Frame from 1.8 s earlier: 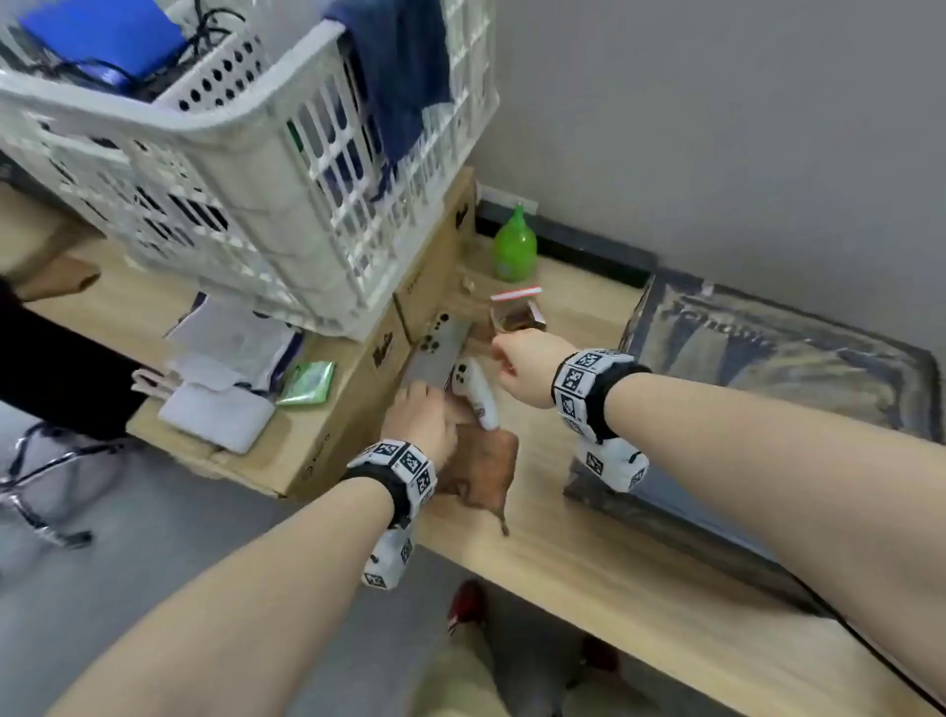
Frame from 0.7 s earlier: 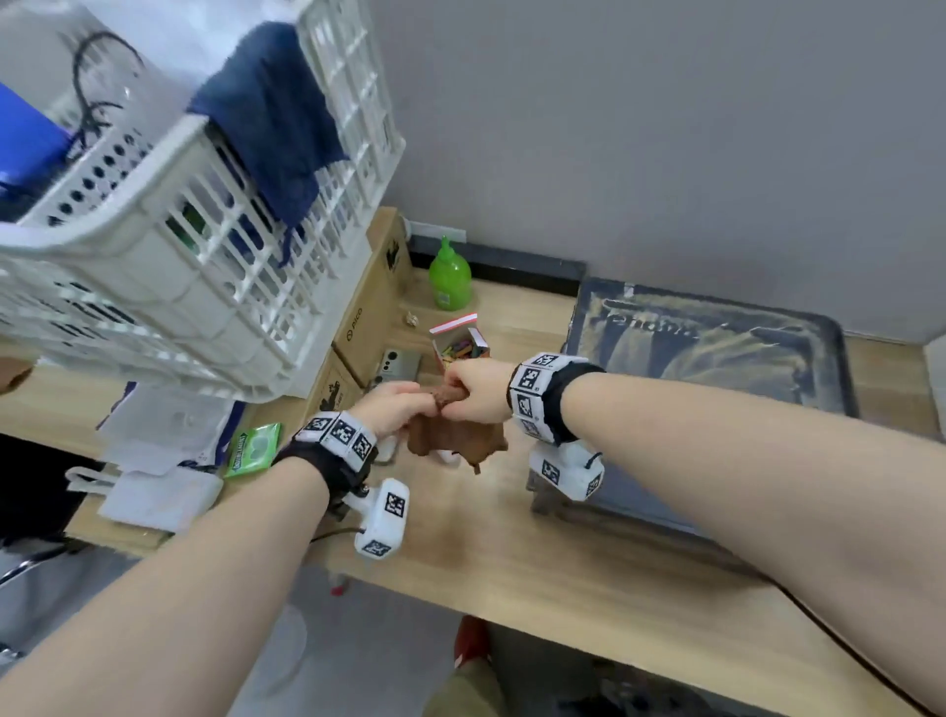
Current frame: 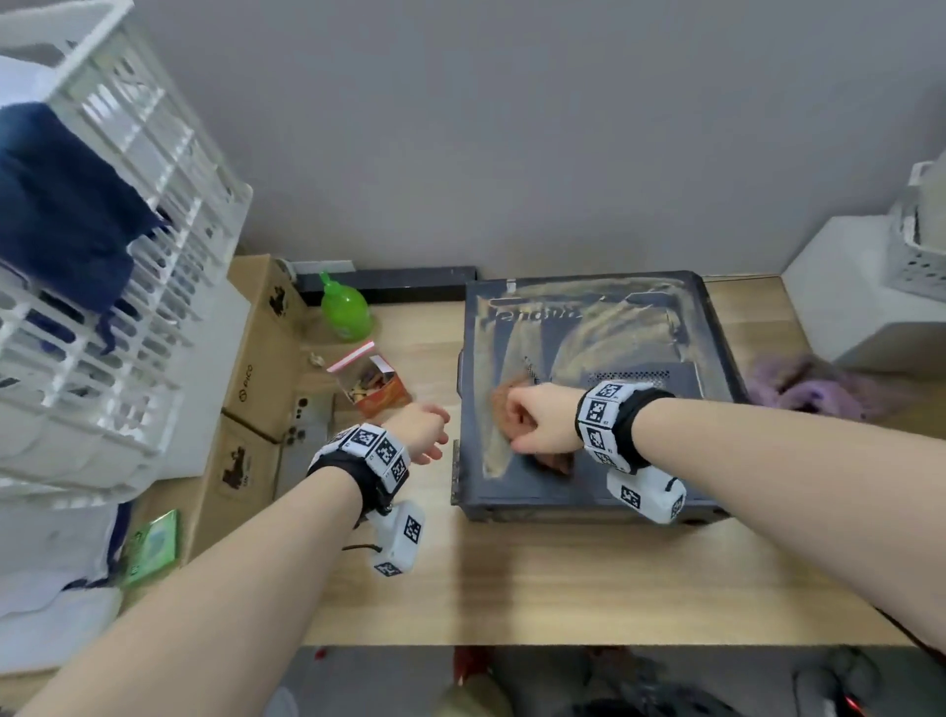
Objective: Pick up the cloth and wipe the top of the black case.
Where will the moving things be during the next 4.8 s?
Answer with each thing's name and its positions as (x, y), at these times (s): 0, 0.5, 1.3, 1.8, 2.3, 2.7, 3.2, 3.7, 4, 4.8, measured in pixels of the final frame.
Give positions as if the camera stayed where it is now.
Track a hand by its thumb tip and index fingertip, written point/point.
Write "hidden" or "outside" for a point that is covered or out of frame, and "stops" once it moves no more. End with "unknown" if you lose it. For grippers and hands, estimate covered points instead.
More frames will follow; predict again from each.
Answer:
brown cloth: (514, 421) (483, 436) (494, 424) (480, 321) (495, 298) (500, 287) (674, 276) (511, 309) (598, 290) (571, 317)
left hand: (432, 425)/(452, 421) (433, 430)/(460, 401) (434, 397)/(447, 361) (434, 384)/(471, 366) (462, 357)/(458, 330) (468, 349)/(466, 328) (475, 347)/(484, 327) (457, 356)/(469, 346) (459, 355)/(469, 347) (481, 369)/(471, 336)
right hand: (513, 441)/(517, 421) (503, 486)/(458, 458) (498, 475)/(465, 451) (482, 353)/(457, 332) (486, 341)/(464, 318) (490, 340)/(479, 305) (644, 304)/(642, 274) (489, 357)/(478, 324) (583, 322)/(575, 288) (560, 357)/(549, 320)

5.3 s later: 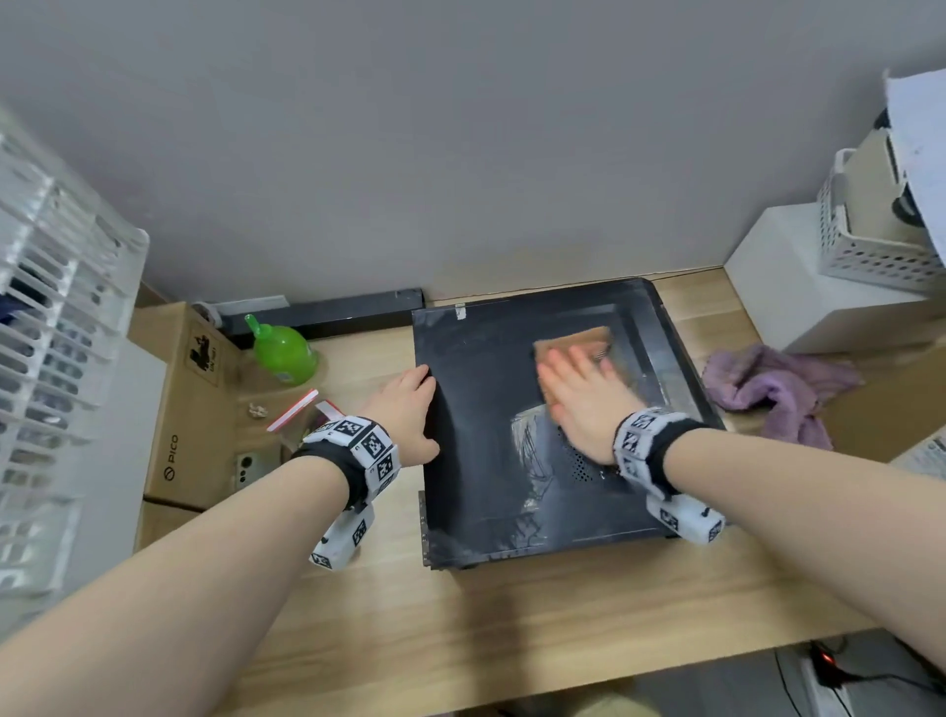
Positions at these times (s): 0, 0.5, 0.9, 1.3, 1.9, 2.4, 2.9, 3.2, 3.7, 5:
brown cloth: (572, 352) (516, 412) (525, 427) (522, 484) (688, 451) (661, 359) (666, 367) (676, 437) (465, 491) (720, 461)
left hand: (432, 443)/(429, 373) (433, 471)/(429, 393) (445, 492)/(440, 416) (452, 500)/(443, 439) (473, 470)/(449, 429) (458, 455)/(444, 412) (457, 456)/(445, 407) (459, 458)/(445, 415) (413, 460)/(443, 433) (480, 463)/(468, 439)
right hand: (558, 404)/(544, 363) (532, 480)/(499, 437) (529, 497)/(503, 447) (524, 560)/(498, 506) (676, 515)/(654, 460) (651, 409)/(632, 370) (657, 417)/(636, 379) (675, 506)/(638, 453) (467, 575)/(445, 542) (729, 521)/(696, 470)

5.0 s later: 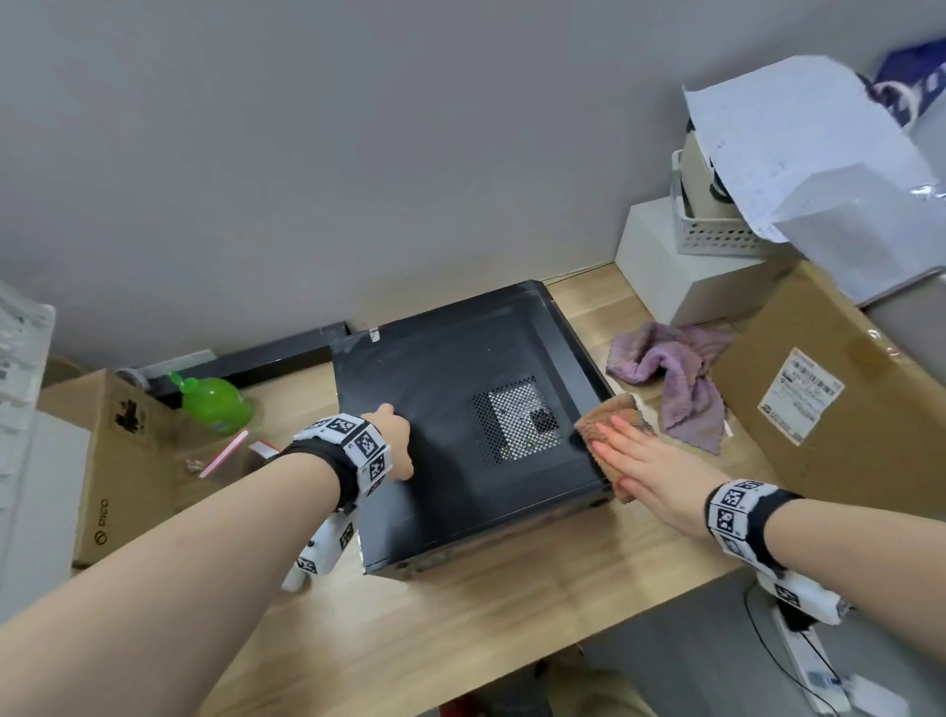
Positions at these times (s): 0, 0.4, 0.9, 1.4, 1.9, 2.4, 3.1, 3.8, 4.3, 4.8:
brown cloth: (609, 424) (599, 434) (644, 459) (641, 453) (634, 443) (557, 335) (525, 302) (572, 462) (588, 491) (523, 538)
left hand: (403, 467)/(392, 448) (396, 484)/(392, 437) (391, 485)/(401, 417) (393, 479)/(401, 416) (399, 473)/(400, 418) (382, 423)/(363, 400) (381, 421)/(363, 383) (382, 514)/(381, 481) (383, 527)/(381, 493) (383, 529)/(384, 492)
right hand: (623, 474)/(593, 437) (628, 501)/(594, 459) (672, 487)/(641, 458) (644, 439)/(632, 433) (623, 418)/(611, 413) (559, 366)/(538, 339) (525, 338)/(501, 318) (578, 497)/(568, 480) (580, 516)/(593, 519) (524, 542)/(548, 554)

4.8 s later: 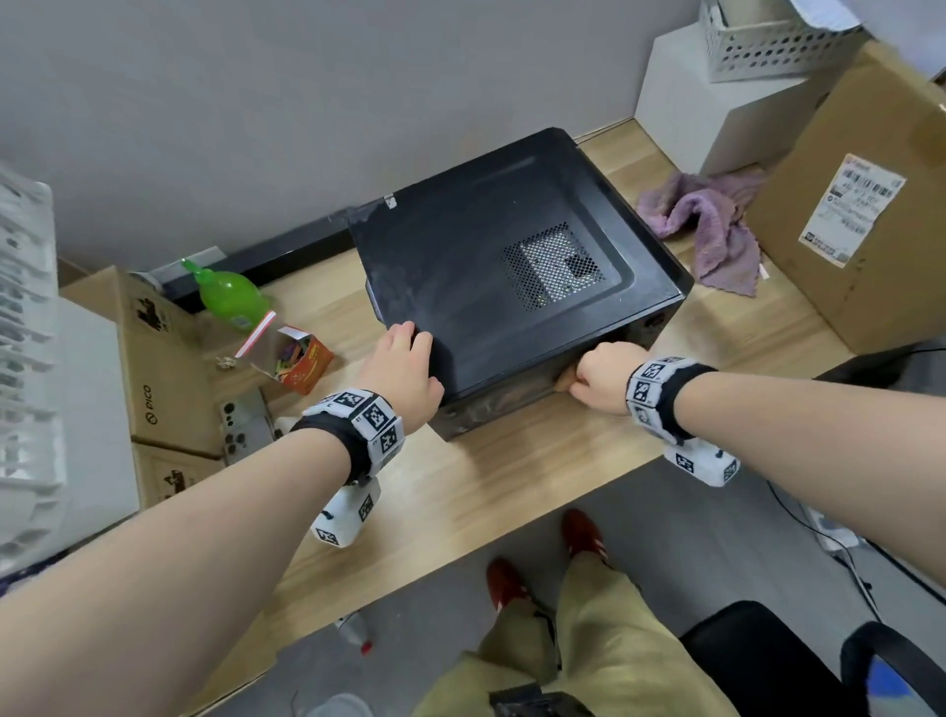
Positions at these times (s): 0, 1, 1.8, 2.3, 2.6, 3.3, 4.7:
brown cloth: (568, 378) (448, 416) (441, 435) (572, 386) (457, 441) (452, 445) (557, 392)
left hand: (429, 378)/(424, 348) (426, 381)/(423, 335) (425, 378)/(420, 332) (427, 379)/(421, 335) (426, 379)/(421, 336) (425, 378)/(421, 335) (464, 351)/(470, 320)
right hand: (570, 380)/(593, 392) (457, 412)/(459, 425) (443, 445)/(450, 452) (580, 390)/(583, 389) (459, 450)/(466, 448) (471, 451)/(473, 453) (561, 397)/(562, 403)

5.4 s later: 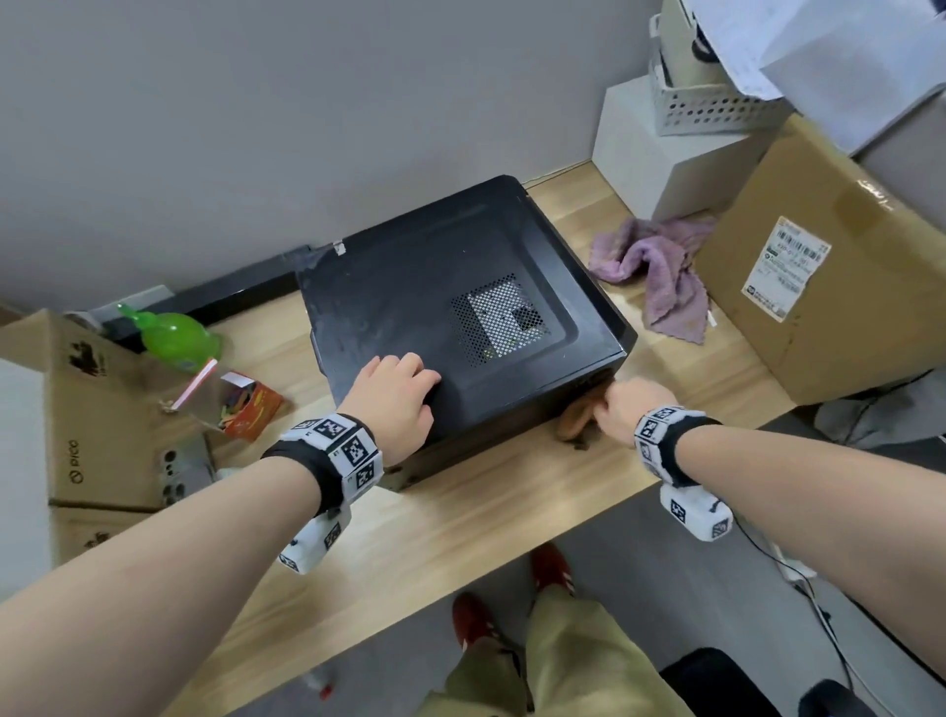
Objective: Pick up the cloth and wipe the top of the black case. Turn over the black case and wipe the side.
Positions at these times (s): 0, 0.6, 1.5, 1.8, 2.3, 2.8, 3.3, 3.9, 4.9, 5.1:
brown cloth: (579, 417) (662, 346) (533, 206) (523, 203) (522, 189) (522, 135) (578, 231) (599, 286) (667, 163) (574, 160)
black computer case: (458, 322) (458, 322) (468, 327) (471, 330) (461, 321) (406, 251) (421, 294) (425, 320) (432, 326) (422, 329)
left hand: (424, 403)/(433, 380) (326, 348)/(321, 342) (301, 258)/(301, 294) (311, 237)/(315, 279) (281, 189)/(297, 241) (149, 130)/(190, 181) (120, 221)/(184, 266) (143, 298)/(201, 345) (143, 262)/(181, 300) (166, 275)/(193, 316)
right hand: (596, 403)/(612, 417) (679, 308)/(674, 326) (520, 191)/(524, 196) (504, 189)/(507, 191) (495, 166)/(509, 174) (507, 93)/(516, 106) (570, 164)/(546, 155) (601, 229)/(574, 188) (694, 86)/(685, 104) (568, 157)/(573, 129)

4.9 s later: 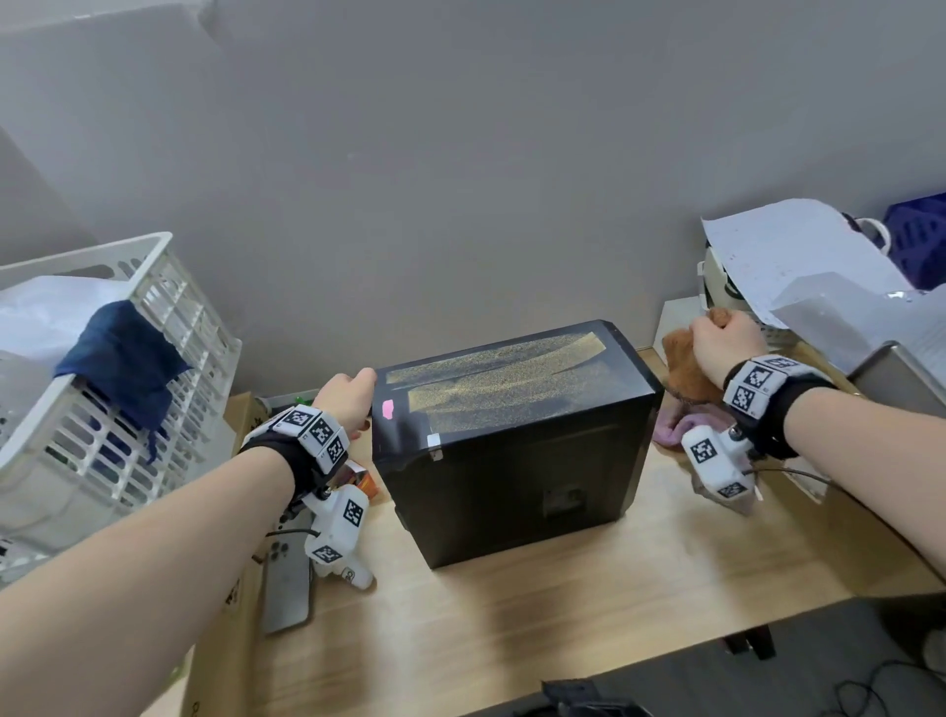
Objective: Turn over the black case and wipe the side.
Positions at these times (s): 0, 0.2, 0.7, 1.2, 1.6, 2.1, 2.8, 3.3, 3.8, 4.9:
brown cloth: (689, 362) (623, 354) (494, 399) (506, 375) (538, 347) (402, 385) (395, 366) (501, 346) (595, 346) (520, 382)
left hand: (370, 374)/(375, 398) (379, 383)/(385, 408) (380, 402)/(388, 414) (375, 384)/(380, 406) (362, 419)/(371, 390) (372, 422)/(354, 384) (343, 442)/(337, 417) (413, 401)/(405, 371) (410, 393)/(417, 377) (378, 382)/(387, 411)
right hand: (701, 322)/(700, 330) (619, 352)/(624, 337) (421, 478)/(428, 400) (482, 410)/(487, 366) (493, 374)/(516, 343) (391, 436)/(388, 383) (351, 434)/(359, 384) (480, 376)/(495, 335) (582, 366)/(599, 336) (497, 428)/(490, 383)

